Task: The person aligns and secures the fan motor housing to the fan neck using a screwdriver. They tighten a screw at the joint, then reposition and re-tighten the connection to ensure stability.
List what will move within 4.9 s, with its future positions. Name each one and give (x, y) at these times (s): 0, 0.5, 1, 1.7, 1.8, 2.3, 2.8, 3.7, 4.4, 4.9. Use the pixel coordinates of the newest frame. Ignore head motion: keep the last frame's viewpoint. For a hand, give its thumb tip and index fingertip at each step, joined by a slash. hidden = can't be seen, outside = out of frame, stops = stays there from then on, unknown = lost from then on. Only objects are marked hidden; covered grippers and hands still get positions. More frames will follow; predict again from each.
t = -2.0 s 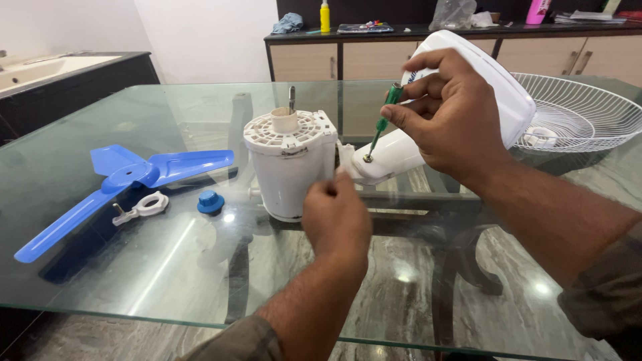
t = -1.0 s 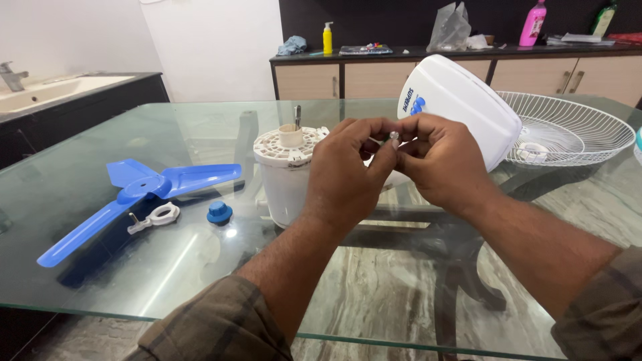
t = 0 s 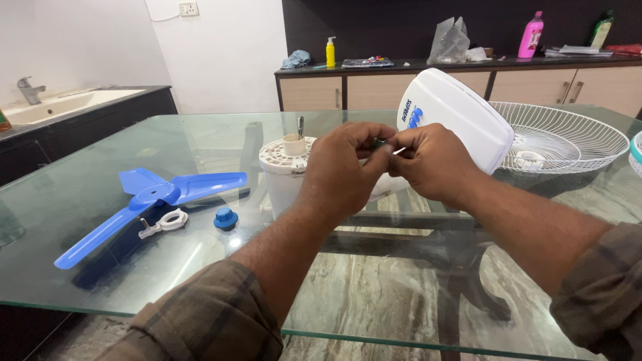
green screwdriver: (380, 145) (383, 145) (387, 146) (389, 143) (387, 141) (388, 143) (384, 141) (383, 161) (387, 156) (387, 148)
left hand: (391, 146)/(392, 135) (385, 147)/(386, 139) (396, 147)/(399, 139) (393, 144)/(395, 134) (387, 141)/(389, 129) (396, 151)/(395, 143) (390, 141)/(400, 130) (404, 159)/(395, 149) (389, 151)/(390, 147) (390, 155)/(382, 144)
right hand: (378, 158)/(378, 159) (379, 166)/(382, 161) (381, 163)/(380, 156) (380, 162)/(379, 155) (383, 165)/(385, 158) (380, 164)/(377, 155) (382, 156)/(379, 159) (379, 173)/(384, 171) (381, 168)/(380, 168) (378, 165)/(390, 170)

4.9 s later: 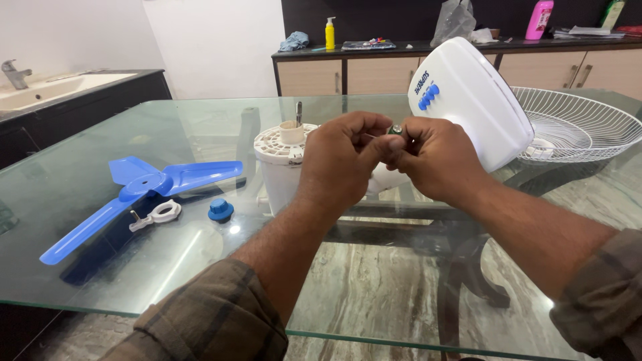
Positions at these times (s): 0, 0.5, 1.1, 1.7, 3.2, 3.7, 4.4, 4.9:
green screwdriver: (393, 132) (391, 135) (401, 148) (414, 206) (398, 152) (385, 163) (385, 157) (384, 178)
left hand: (397, 140)/(388, 127) (390, 135)/(402, 127) (406, 150)/(405, 143) (403, 215)/(428, 203) (386, 140)/(400, 163) (391, 177)/(373, 155) (383, 162)/(387, 153) (382, 187)/(376, 160)
right hand: (382, 150)/(395, 156) (383, 152)/(380, 153) (387, 164)/(386, 156) (400, 172)/(391, 193) (390, 154)/(385, 135) (387, 156)/(400, 149) (393, 160)/(390, 143) (387, 191)/(395, 173)

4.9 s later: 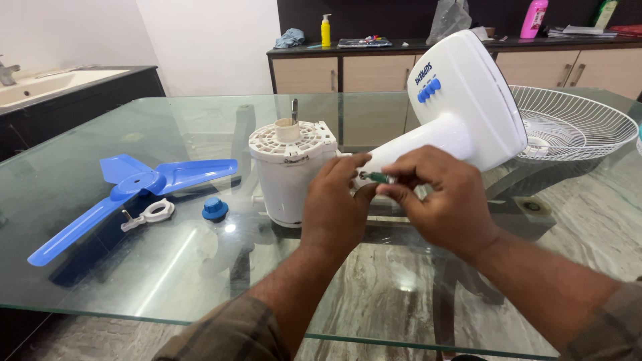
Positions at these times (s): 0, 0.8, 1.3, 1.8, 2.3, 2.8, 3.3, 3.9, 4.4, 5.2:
green screwdriver: (376, 178) (378, 182) (375, 181) (375, 190) (373, 201) (366, 215) stops
left hand: (374, 187)/(368, 159) (377, 193)/(375, 173) (377, 194)/(371, 165) (371, 192)/(376, 180) (353, 197)/(359, 209) (366, 202)/(369, 209) (354, 202)/(368, 209) stops
right hand: (380, 191)/(388, 173) (374, 198)/(391, 186) (377, 193)/(388, 180) (379, 202)/(376, 180) (375, 221)/(387, 210) (368, 220)/(369, 229) (370, 214)/(358, 229) (365, 215)/(361, 231) stops

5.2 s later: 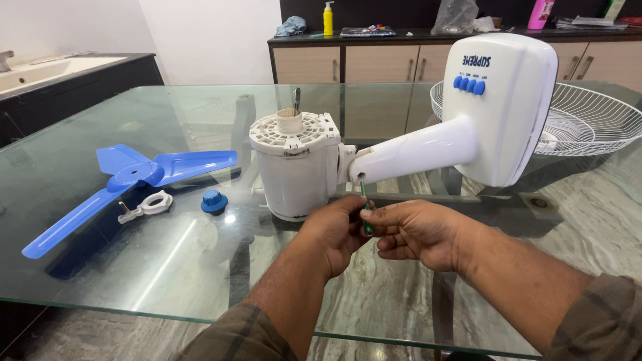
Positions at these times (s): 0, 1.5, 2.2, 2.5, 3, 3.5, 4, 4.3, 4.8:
left hand: (360, 196)/(369, 205) (362, 197)/(368, 206) (364, 192)/(369, 204) (355, 184)/(373, 197) (369, 190)/(378, 199) (361, 185)/(372, 198) (365, 189)/(375, 200) (372, 189)/(383, 195) (364, 183)/(374, 200)
right hand: (367, 212)/(365, 223) (369, 210)/(362, 223) (370, 207)/(364, 219) (380, 196)/(371, 209) (361, 227)/(383, 218) (371, 204)/(367, 213) (366, 209)/(373, 215) (375, 223)/(385, 204) (375, 198)/(368, 210)

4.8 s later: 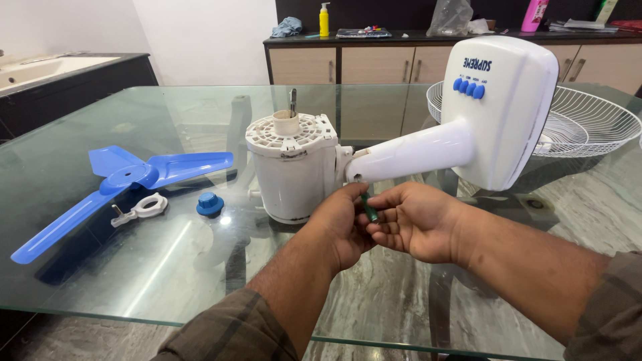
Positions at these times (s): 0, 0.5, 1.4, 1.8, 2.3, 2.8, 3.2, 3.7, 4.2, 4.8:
green screwdriver: (367, 205) (366, 208) (372, 206) (385, 214) (541, 132) (538, 159) (537, 169) (533, 175) (531, 177) (529, 179)
left hand: (360, 185)/(371, 202) (364, 188)/(373, 199) (367, 191)/(377, 203) (361, 193)/(371, 202) (327, 185)/(273, 181) (339, 196)/(266, 177) (325, 185)/(258, 159) (286, 131)/(228, 137) (266, 122)/(256, 129) (274, 132)/(250, 138)
right hand: (372, 200)/(365, 213) (365, 200)/(367, 215) (369, 210)/(363, 218) (390, 209)/(385, 219) (494, 135)/(528, 140) (488, 162)/(534, 163) (486, 169)/(533, 170) (479, 175)/(517, 180) (477, 176)/(519, 180) (479, 176)/(523, 179)

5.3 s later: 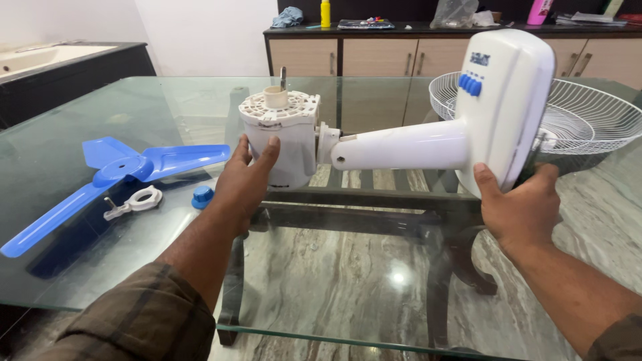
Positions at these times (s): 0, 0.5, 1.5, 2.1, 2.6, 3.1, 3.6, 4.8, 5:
green screwdriver: (530, 166) (458, 199) (421, 218) (415, 221) (406, 232) (415, 227) (348, 186) (161, 199) (162, 203)
small white plastic piece with metal pin: (115, 211) hidden hidden (367, 201) (377, 213) (403, 202) (435, 194) (352, 197) (352, 199)
left hand: (277, 141)/(243, 137) (166, 185)/(161, 188) (134, 192)/(133, 183) (362, 210)/(374, 193) (360, 226)/(377, 170) (391, 245)/(378, 225) (315, 192)/(314, 196) (143, 226)/(135, 220) (142, 228)/(139, 218)
right hand: (479, 171)/(529, 175) (432, 203)/(458, 191) (405, 228)/(425, 216) (414, 228)/(413, 215) (398, 248)/(387, 212) (400, 233)/(393, 197) (420, 192)/(431, 195) (341, 208)/(358, 201) (341, 208)/(357, 202)

